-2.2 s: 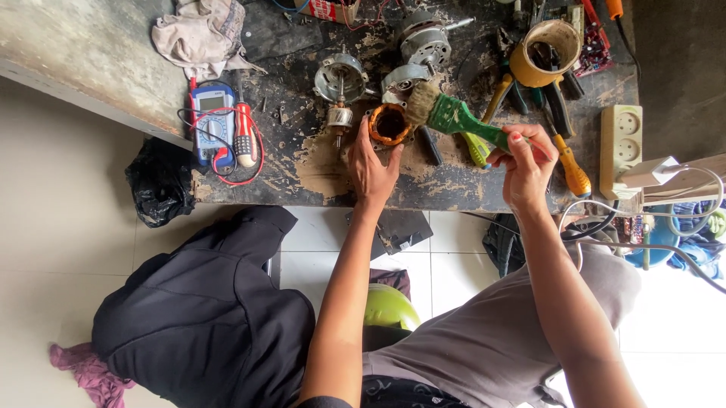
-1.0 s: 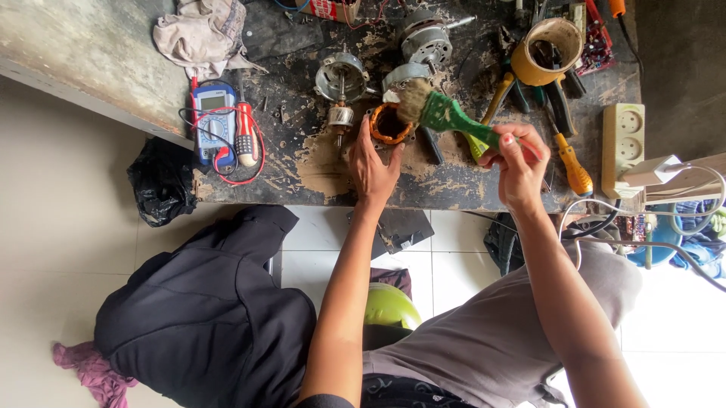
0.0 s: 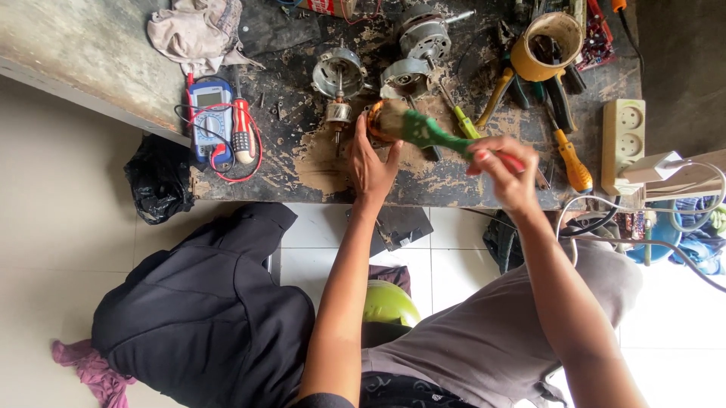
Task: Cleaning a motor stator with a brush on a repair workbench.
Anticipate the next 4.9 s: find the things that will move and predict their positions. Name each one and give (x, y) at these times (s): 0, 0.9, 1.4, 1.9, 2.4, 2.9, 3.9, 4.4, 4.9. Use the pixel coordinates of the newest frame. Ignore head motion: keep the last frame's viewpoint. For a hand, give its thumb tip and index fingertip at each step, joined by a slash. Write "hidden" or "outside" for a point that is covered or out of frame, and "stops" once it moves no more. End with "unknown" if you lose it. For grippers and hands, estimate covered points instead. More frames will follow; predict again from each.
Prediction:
green paintbrush with red handle tip: (439, 135) (469, 118) (465, 126) (472, 117) (472, 126) (477, 117) (467, 126) (475, 118) (445, 127)
left hand: (402, 140)/(361, 114) (401, 141)/(364, 115) (401, 141)/(363, 114) (411, 141)/(363, 110) (396, 143)/(375, 92) (405, 132)/(377, 88) (400, 149)/(383, 98) (403, 149)/(379, 96) (403, 148)/(377, 96)
right hand: (476, 149)/(470, 147) (514, 134)/(505, 131) (507, 135)/(500, 134) (521, 128)/(511, 126) (526, 125)/(515, 126) (524, 124)/(514, 124) (507, 130)/(502, 130) (527, 126)/(520, 124) (474, 144)/(470, 138)

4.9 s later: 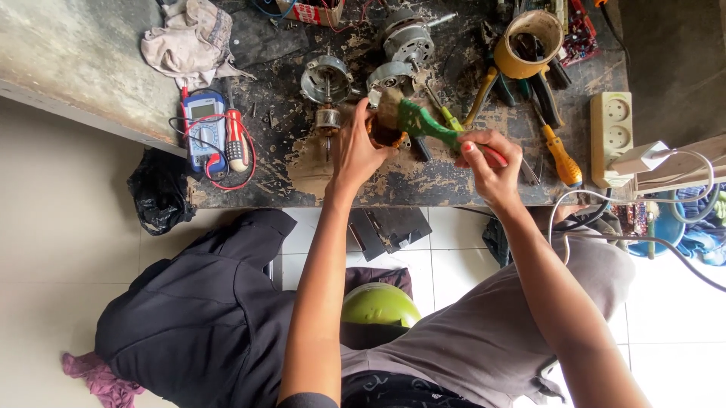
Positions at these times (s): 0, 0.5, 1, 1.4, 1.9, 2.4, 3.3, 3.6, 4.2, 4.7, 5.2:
green paintbrush with red handle tip: (432, 128) (428, 124) (430, 142) (425, 156) (474, 115) (416, 135) (442, 123) (464, 115) (443, 125) (425, 141) (427, 141)
left hand: (395, 150)/(367, 101) (398, 158)/(356, 116) (392, 159)/(354, 117) (390, 159)/(352, 117) (392, 159)/(355, 117) stops
right hand: (461, 143)/(458, 138) (455, 146)/(450, 140) (469, 152)/(465, 149) (461, 166)/(456, 162) (517, 132)/(515, 126) (449, 153)/(446, 149) (465, 145)/(464, 141) (505, 127)/(503, 125) (491, 135)/(489, 129) (460, 150)/(458, 146) (462, 151)/(460, 148)

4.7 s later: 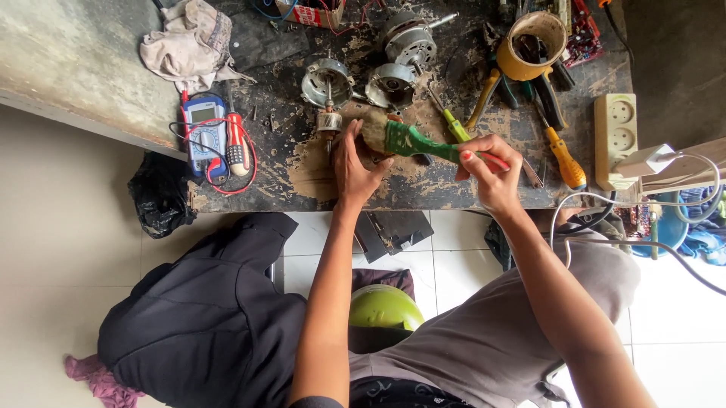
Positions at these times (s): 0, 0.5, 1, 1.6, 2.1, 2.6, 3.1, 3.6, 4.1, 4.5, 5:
green paintbrush with red handle tip: (424, 144) (426, 144) (450, 123) (451, 137) (460, 132) (459, 130) (439, 148) (428, 140) (441, 136) (441, 146) (462, 135)
right hand: (461, 153)/(458, 148) (462, 153)/(461, 150) (500, 136)/(497, 131) (503, 135)/(501, 133) (506, 132)/(505, 130) (508, 133)/(508, 131) (487, 147)/(488, 143) (462, 149)/(463, 147) (479, 146)/(478, 144) (483, 148)/(484, 145) (510, 140)/(509, 137)

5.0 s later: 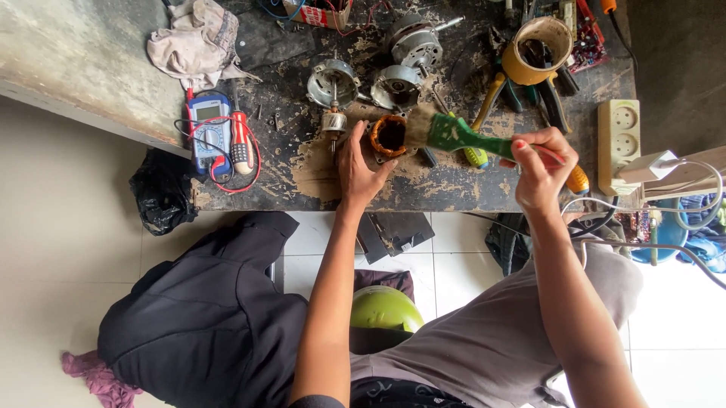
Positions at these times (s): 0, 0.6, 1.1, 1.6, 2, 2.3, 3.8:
green paintbrush with red handle tip: (467, 137) (463, 134) (449, 127) (462, 134) (470, 135) (472, 139) (431, 154)
right hand: (515, 143)/(514, 139) (499, 145)/(499, 141) (467, 154)/(469, 150) (493, 143)/(492, 141) (511, 136)/(503, 134) (520, 134)/(511, 130) (464, 163)/(461, 158)

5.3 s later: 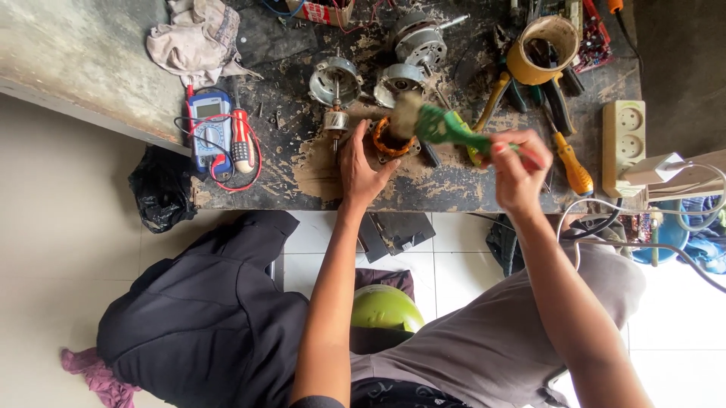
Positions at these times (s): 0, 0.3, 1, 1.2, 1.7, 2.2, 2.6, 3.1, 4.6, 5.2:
green paintbrush with red handle tip: (454, 130) (457, 129) (471, 121) (451, 141) (455, 132) (476, 136) (475, 137) (465, 151) (484, 124) (469, 139)
right hand: (498, 143)/(496, 138) (501, 140)/(499, 135) (516, 135)/(514, 130) (487, 148)/(485, 142) (491, 138)/(489, 134) (520, 144)/(520, 138) (524, 142)/(521, 136) (505, 154)/(502, 149) (527, 137)/(526, 133) (517, 139)/(515, 138)

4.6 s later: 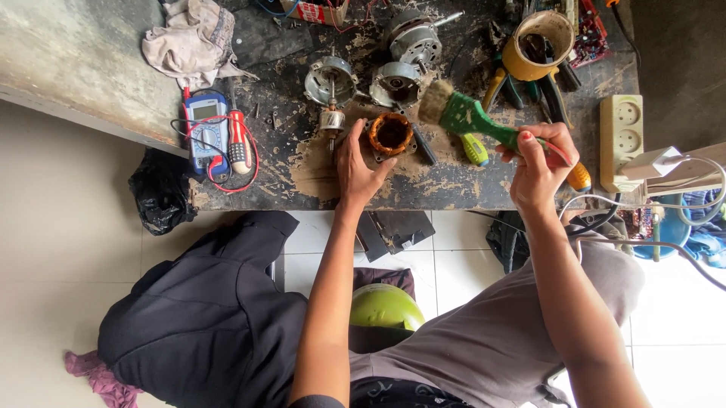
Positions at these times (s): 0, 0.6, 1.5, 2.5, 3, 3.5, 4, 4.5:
green paintbrush with red handle tip: (480, 121) (465, 136) (476, 121) (426, 145) (442, 132) (443, 140) (439, 143) (451, 133)
right hand: (523, 133)/(522, 130) (513, 135)/(512, 135) (511, 134)/(511, 131) (453, 156)/(453, 152) (466, 145)/(466, 142) (476, 149)/(475, 146) (474, 149)/(472, 147) (486, 139)/(486, 136)

